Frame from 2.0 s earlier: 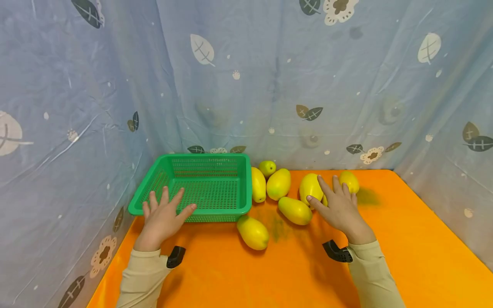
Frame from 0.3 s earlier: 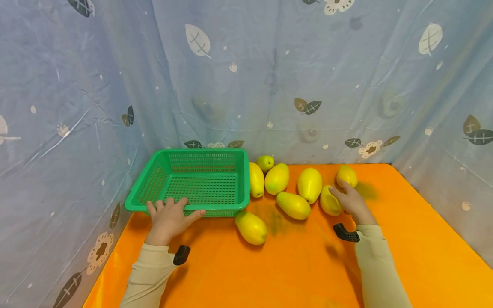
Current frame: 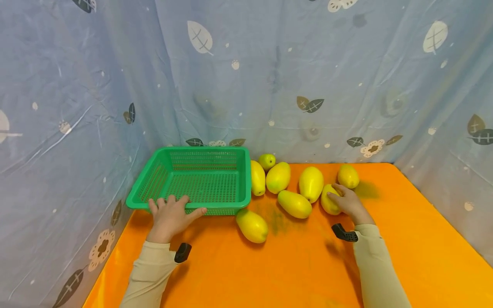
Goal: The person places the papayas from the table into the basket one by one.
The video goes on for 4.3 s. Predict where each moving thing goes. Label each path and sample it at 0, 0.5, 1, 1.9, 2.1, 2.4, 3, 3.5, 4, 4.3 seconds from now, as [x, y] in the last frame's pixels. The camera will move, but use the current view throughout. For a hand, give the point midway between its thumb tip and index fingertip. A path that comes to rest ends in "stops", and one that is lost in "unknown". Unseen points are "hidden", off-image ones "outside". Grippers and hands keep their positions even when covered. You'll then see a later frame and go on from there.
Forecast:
yellow papaya: [331, 199] [333, 189] [236, 158] [189, 197] stops
right hand: [333, 189] [336, 176] [240, 146] [216, 174] [235, 158] [295, 146] [336, 170] [322, 174] [322, 177] [326, 168]

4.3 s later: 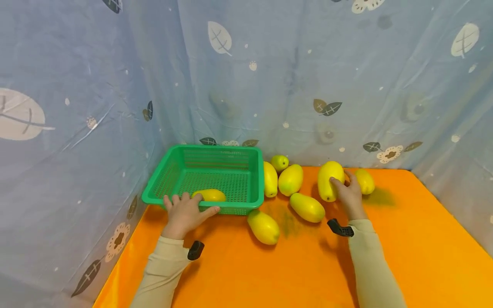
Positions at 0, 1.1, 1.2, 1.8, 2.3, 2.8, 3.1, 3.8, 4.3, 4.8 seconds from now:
yellow papaya: [330, 181] [223, 188] [223, 188] [233, 187] stops
yellow papaya: [307, 208] [307, 208] [307, 208] [307, 208] [307, 208] [307, 208] [307, 208] [305, 208] [286, 162] [237, 179]
right hand: [341, 172] [228, 182] [227, 182] [291, 154] [353, 169] [344, 170] [319, 185] [303, 198] [291, 151] [236, 168]

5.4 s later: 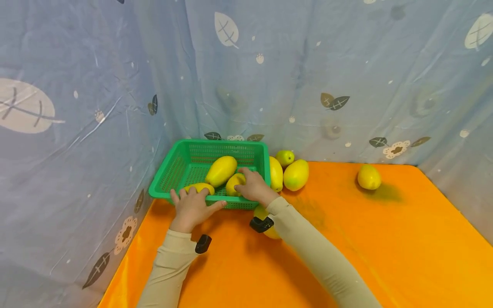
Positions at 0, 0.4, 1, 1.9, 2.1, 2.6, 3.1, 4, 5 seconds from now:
yellow papaya: [268, 224] [268, 224] [268, 224] [268, 224] [268, 224] [269, 222] [257, 217] [241, 173] [249, 176]
right hand: [237, 178] [245, 169] [335, 159] [299, 180] [278, 196] [264, 215] [253, 204] [240, 164] [311, 143]

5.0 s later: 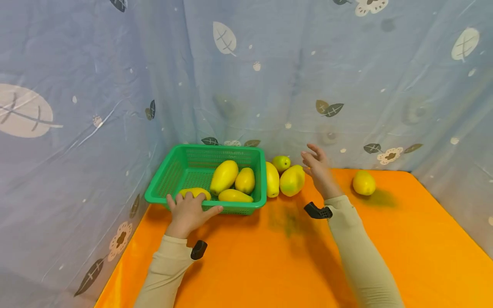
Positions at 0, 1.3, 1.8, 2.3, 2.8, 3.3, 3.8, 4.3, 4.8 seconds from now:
yellow papaya: [292, 181] [292, 181] [293, 181] [300, 175] [250, 161] [231, 173] [223, 176] stops
right hand: [307, 148] [310, 170] [300, 174] [311, 168] [256, 154] [236, 167] [279, 156] [346, 160] [339, 164]

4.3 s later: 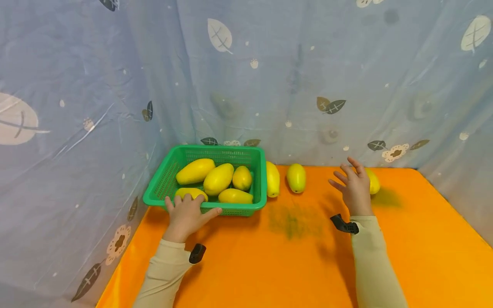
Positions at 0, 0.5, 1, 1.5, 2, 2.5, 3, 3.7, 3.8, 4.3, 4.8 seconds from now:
greenish-yellow papaya: [297, 178] [297, 178] [296, 178] [291, 178] [286, 161] [234, 170] [232, 179] stops
right hand: [348, 159] [341, 163] [307, 170] [302, 172] [297, 154] [241, 160] [236, 171] [306, 152] [309, 153] [304, 161] [283, 174]

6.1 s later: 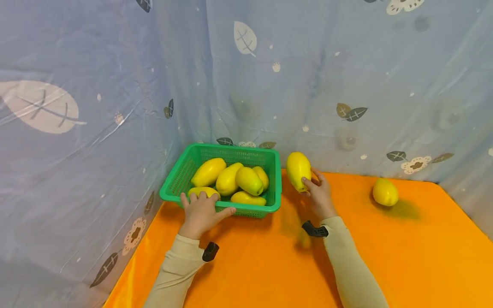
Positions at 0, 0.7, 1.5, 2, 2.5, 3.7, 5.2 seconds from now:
yellow papaya: [299, 171] [258, 160] [253, 161] stops
yellow papaya: [385, 192] [385, 192] [385, 192] [385, 192] [388, 191] [383, 181] [264, 189]
right hand: [308, 171] [264, 158] [288, 164] [381, 170] [406, 180] [389, 175] [271, 177]

